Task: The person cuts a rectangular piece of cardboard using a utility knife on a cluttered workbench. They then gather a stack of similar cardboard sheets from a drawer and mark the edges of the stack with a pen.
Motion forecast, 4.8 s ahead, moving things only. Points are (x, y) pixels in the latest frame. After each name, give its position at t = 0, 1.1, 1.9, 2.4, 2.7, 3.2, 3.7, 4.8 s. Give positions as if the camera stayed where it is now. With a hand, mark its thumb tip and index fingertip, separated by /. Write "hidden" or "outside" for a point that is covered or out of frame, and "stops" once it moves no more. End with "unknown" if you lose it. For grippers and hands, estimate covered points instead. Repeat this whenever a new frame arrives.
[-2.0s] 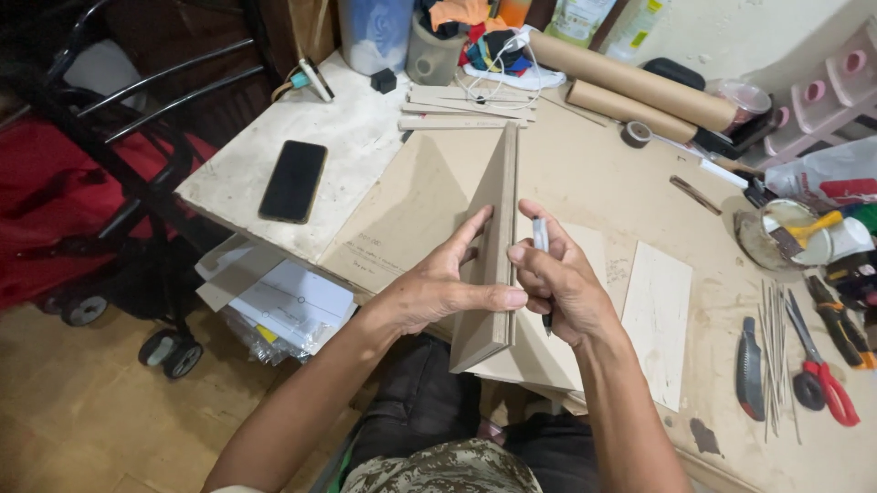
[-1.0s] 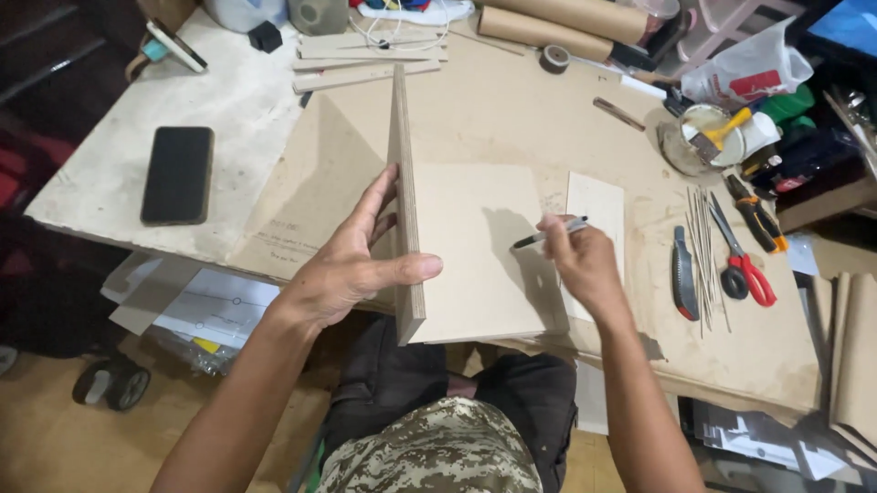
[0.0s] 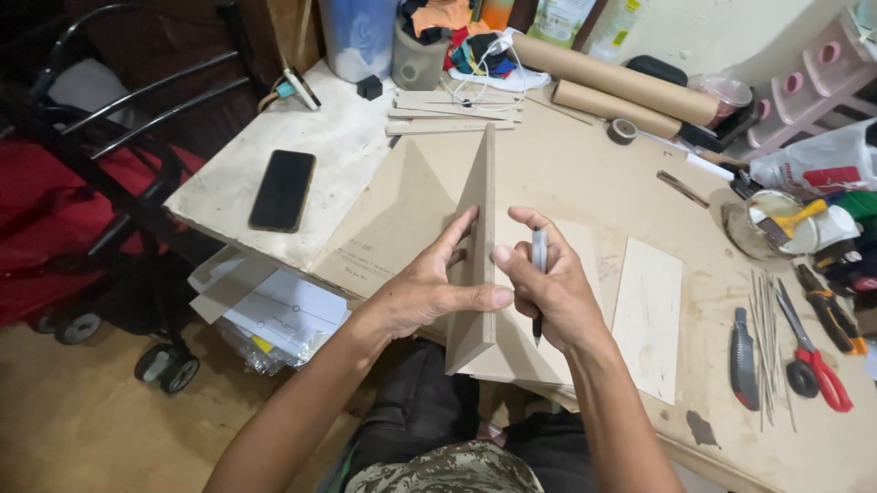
stack of cardboard sheets: (496, 271) (512, 286) (507, 284) (502, 284) (493, 275) (489, 275) (499, 279) (527, 291)
grey and black pen: (539, 283) (633, 300) (564, 255) (556, 272) (527, 292) (519, 295) (540, 290) (575, 256)
left hand: (512, 303)/(474, 209) (493, 302)/(462, 207) (499, 304)/(467, 209) (501, 304)/(468, 213) (503, 302)/(468, 212) (494, 300)/(459, 210) (481, 295)/(447, 208) (512, 302)/(473, 209)
right hand: (500, 252)/(512, 219) (616, 289)/(613, 295) (595, 237)/(566, 247) (550, 228)/(541, 221) (485, 251)/(500, 215) (479, 253)/(489, 225) (508, 256)/(511, 226) (607, 239)/(583, 250)

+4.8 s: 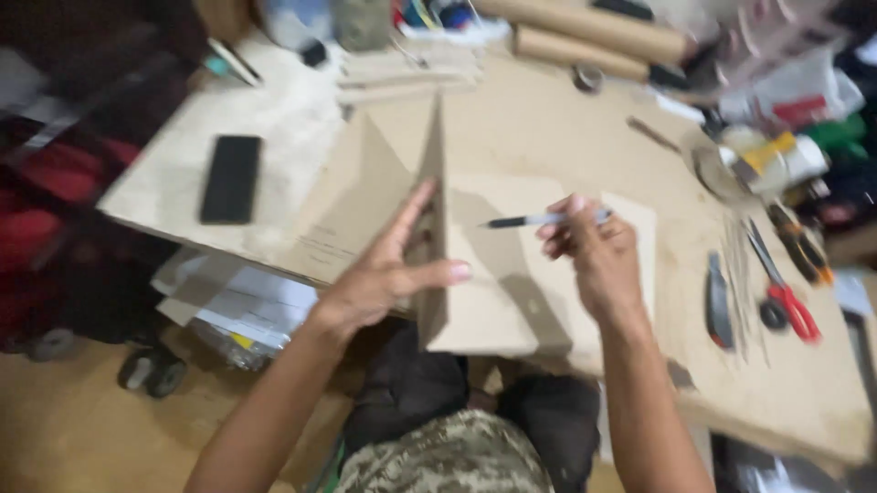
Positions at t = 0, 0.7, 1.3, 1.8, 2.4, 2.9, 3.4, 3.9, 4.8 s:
stack of cardboard sheets: (493, 263) (481, 269) (510, 260) (423, 316) (476, 213) (490, 185) (448, 189) (448, 206) (424, 193)
grey and black pen: (545, 219) (617, 256) (554, 284) (491, 312) (596, 276) (553, 267) (517, 260) (542, 195) (582, 90)
left hand: (476, 278)/(431, 180) (506, 297)/(502, 256) (472, 277)/(433, 229) (388, 341)/(348, 321) (414, 297)/(375, 210) (433, 224)/(361, 134) (420, 240)/(366, 193) (415, 224)/(375, 173) (398, 231)/(367, 185)
right hand: (576, 197)/(553, 212) (596, 238)/(598, 247) (549, 251)/(571, 266) (461, 300)/(483, 314) (557, 261)/(576, 278) (526, 248)/(551, 229) (494, 254)/(509, 223) (571, 266)/(579, 242) (570, 154)/(568, 132)

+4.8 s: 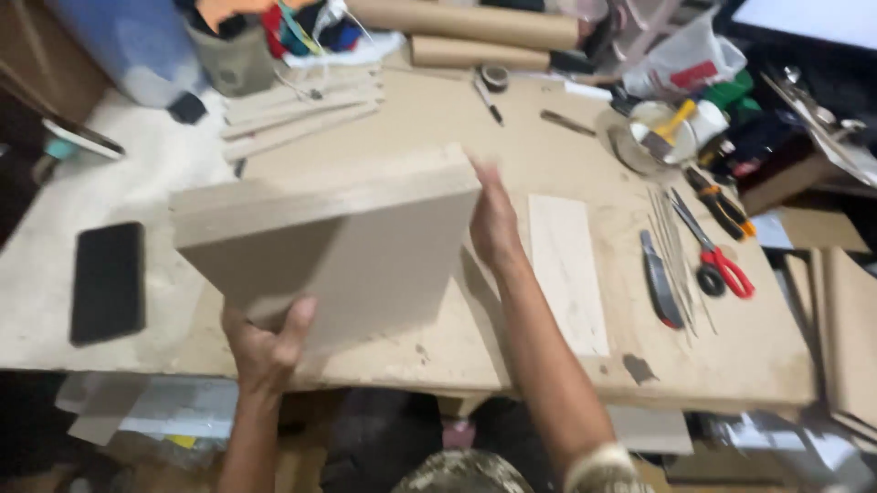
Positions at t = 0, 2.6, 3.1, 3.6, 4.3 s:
stack of cardboard sheets: (336, 249) hidden (295, 420) (353, 394) (359, 378)
loose cardboard sheet: (647, 430) (610, 419) (669, 466) (570, 426) (388, 354)
right hand: (484, 173)/(479, 146) (640, 418)/(634, 430) (701, 491)/(692, 453) unknown

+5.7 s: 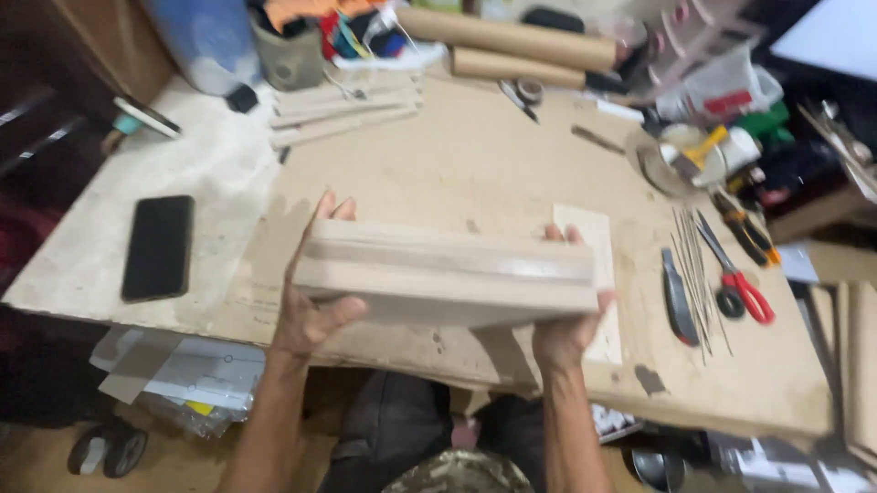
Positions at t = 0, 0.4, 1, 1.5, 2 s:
stack of cardboard sheets: (449, 277) (461, 272) (461, 263) (451, 272) (461, 274)
left hand: (381, 303)/(322, 202) (380, 283)/(331, 217) (379, 283)/(312, 210) (380, 291)/(321, 225) (368, 299)/(330, 235)
right hand: (613, 300)/(564, 239) (614, 297)/(575, 255) (560, 280)/(557, 266) (537, 306)/(564, 275) (529, 302)/(549, 302)

